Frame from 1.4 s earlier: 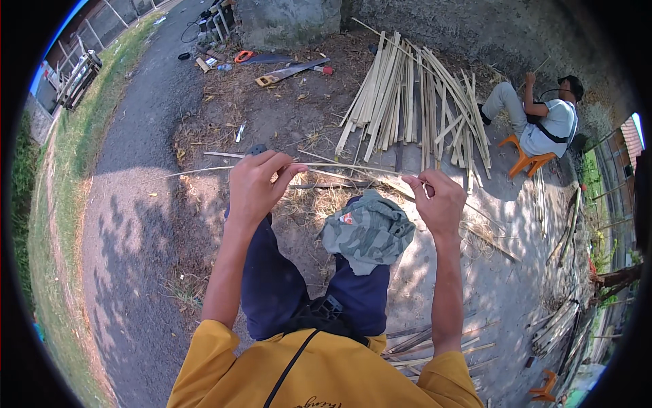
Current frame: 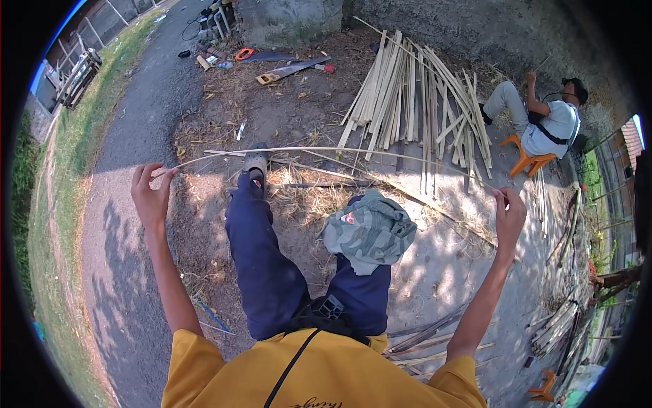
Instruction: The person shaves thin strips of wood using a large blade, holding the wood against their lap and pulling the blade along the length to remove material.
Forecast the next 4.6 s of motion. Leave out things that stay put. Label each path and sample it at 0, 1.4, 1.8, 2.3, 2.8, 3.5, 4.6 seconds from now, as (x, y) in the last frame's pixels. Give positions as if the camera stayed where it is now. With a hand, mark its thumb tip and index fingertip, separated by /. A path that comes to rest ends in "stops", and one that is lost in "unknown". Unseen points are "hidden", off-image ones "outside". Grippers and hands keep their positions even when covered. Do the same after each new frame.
thin bamboo strip: (331, 149) (335, 94) (343, 143) (346, 116) (349, 148) (354, 141) (357, 97)
left hand: (170, 164)/(159, 163) (173, 159)/(167, 172) (187, 165)/(170, 174) (194, 149)/(178, 175) (224, 152)/(206, 159) (194, 154)/(182, 157) (192, 159)/(187, 162)
right hand: (496, 186)/(499, 191) (499, 183)/(497, 187) (500, 189)/(500, 193) (490, 187)/(491, 192) (488, 196)/(490, 201) (505, 198)/(506, 202) (490, 205)/(504, 183)

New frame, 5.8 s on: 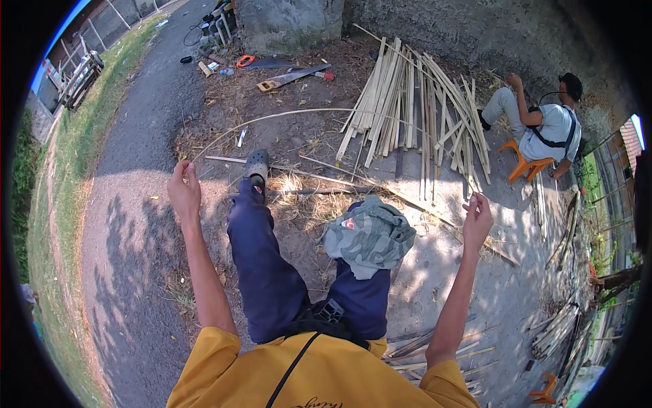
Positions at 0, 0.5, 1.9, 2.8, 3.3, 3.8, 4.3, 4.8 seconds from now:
thin bamboo strip: (334, 109) (335, 111) (314, 200) (309, 193) (308, 193) (310, 193) (309, 189) (312, 206)
left hand: (192, 161)/(190, 162) (196, 172)/(195, 173) (200, 297)/(191, 293) (183, 306)/(184, 298) (185, 306)/(186, 299) (186, 305)/(186, 300) (184, 305)/(185, 300) (179, 305)/(181, 298)
right hand: (472, 196)/(474, 189) (472, 200)/(473, 198) (441, 298)/(450, 285) (438, 298)/(447, 285) (438, 297)/(446, 284) (438, 297)/(445, 285) (438, 295)/(445, 284) (446, 289)/(454, 283)

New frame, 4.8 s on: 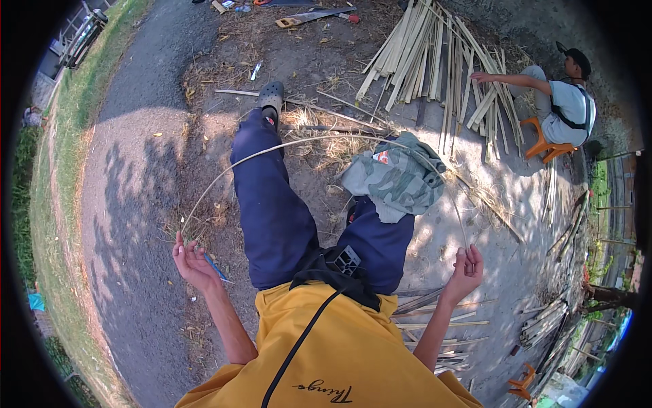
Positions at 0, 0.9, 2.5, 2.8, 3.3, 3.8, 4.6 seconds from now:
thin bamboo strip: (334, 137) (359, 17) (431, 58) (410, 79) (448, 27) (355, 65) (306, 85)
left hand: (176, 247)/(178, 239) (164, 135)/(161, 130) (147, 100)/(127, 91) (224, 107)/(208, 86) (293, 98)/(292, 84) (369, 121)/(385, 123) (346, 112)/(370, 106)
right hand: (463, 247)/(471, 243) (503, 182)/(507, 179) (517, 175)/(513, 172) (482, 168)/(479, 166) (466, 160)/(455, 156) (356, 212)/(339, 200) (388, 213)/(378, 199)

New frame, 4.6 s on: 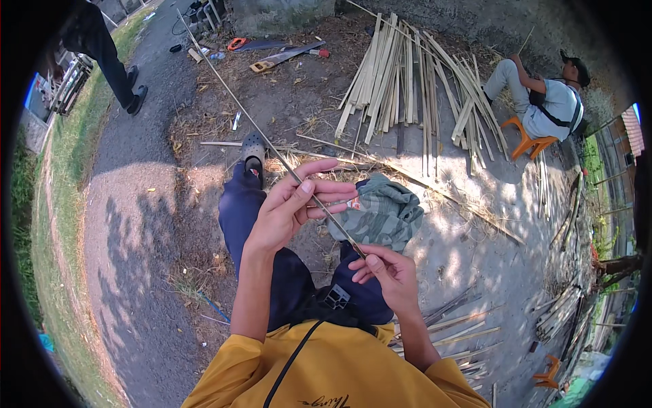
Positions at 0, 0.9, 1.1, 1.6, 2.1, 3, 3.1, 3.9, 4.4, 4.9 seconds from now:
thin bamboo strip: (273, 149) (224, 158) (227, 162) (341, 176) (332, 203) (331, 110) (333, 103) (352, 170) (410, 154) (421, 122)
machete with wooden handle: hidden hidden hidden hidden hidden hidden hidden hidden (414, 258) (396, 270)
left hand: (310, 173)/(335, 160) (308, 196)/(325, 183) (333, 209)/(349, 196) (188, 188)/(164, 146) (181, 206)/(175, 197) (181, 179)/(194, 172) (182, 179)/(194, 168) (154, 162)/(152, 167) (261, 206)/(256, 205) (333, 197)/(337, 214)
right hand: (367, 256)/(357, 243) (375, 243)/(374, 229) (375, 239)/(373, 233) (494, 211)/(492, 213) (504, 219)/(501, 225) (519, 199)/(490, 180) (517, 198)/(488, 180) (530, 210)/(526, 211) (539, 139)/(536, 142) (399, 268)/(412, 265)

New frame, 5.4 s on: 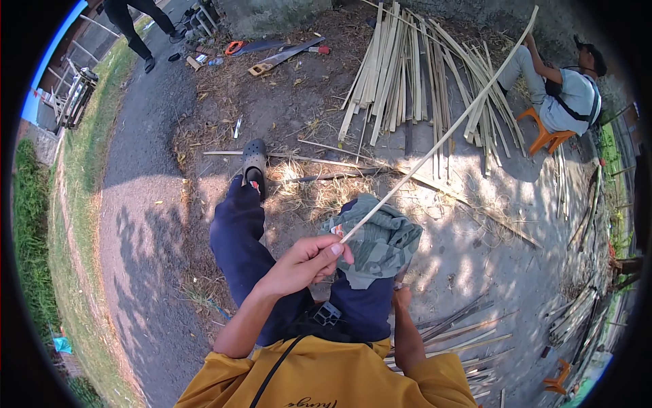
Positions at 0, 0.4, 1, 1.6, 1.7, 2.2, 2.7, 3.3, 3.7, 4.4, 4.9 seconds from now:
thin bamboo strip: (443, 140) (436, 143) (221, 125) (218, 18) (214, 16) outside (380, 140) (395, 223) (391, 228) (388, 229) (372, 243)
machete with wooden handle: (400, 277) (402, 267) (474, 263) (531, 43) (478, 2) outside (610, 218) (472, 234) (352, 227) (337, 226) (336, 227)
left hand: (339, 242)/(350, 260) (302, 235)/(307, 247) (149, 158)/(141, 168) (159, 11)/(153, 21) (157, 13)/(150, 19) unknown
right hand: (388, 286)/(400, 287) (388, 286)/(401, 288) (447, 283)/(447, 287) (412, 98)/(454, 96) (354, 70)/(400, 61) (246, 8)/outside (594, 110)/(583, 83) (448, 284)/(444, 280) (372, 289)/(387, 272) (363, 270)/(385, 268) (360, 270)/(382, 264)

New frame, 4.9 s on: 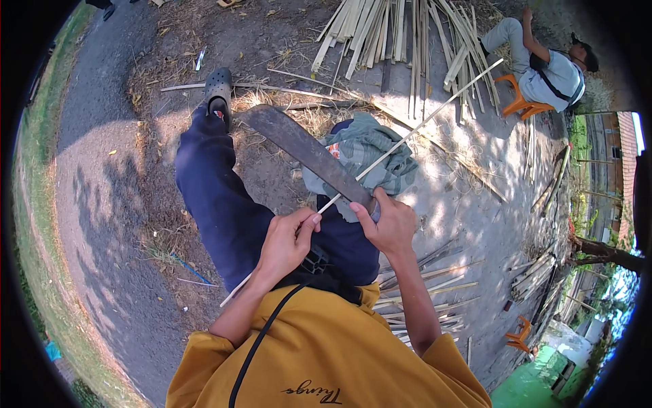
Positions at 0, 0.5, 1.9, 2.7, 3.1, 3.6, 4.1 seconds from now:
thin bamboo strip: (367, 171) (328, 206) (342, 195) (327, 206) (330, 202) (372, 173) (353, 183)
machete with wooden handle: (313, 158) (332, 146) (326, 147) (318, 150) (306, 159) (300, 168) (317, 150)
left hand: (317, 214)/(315, 224) (254, 267)/(251, 276) (274, 246)/(270, 262) (251, 261)/(246, 274) (256, 256)/(253, 268) (331, 200)/(326, 211) (295, 228)/(290, 240)
right hand: (352, 202)/(374, 197) (359, 197)/(377, 192) (355, 197)/(376, 191) (349, 198)/(368, 192) (341, 205)/(362, 195) (339, 209)/(363, 200) (348, 197)/(369, 190)

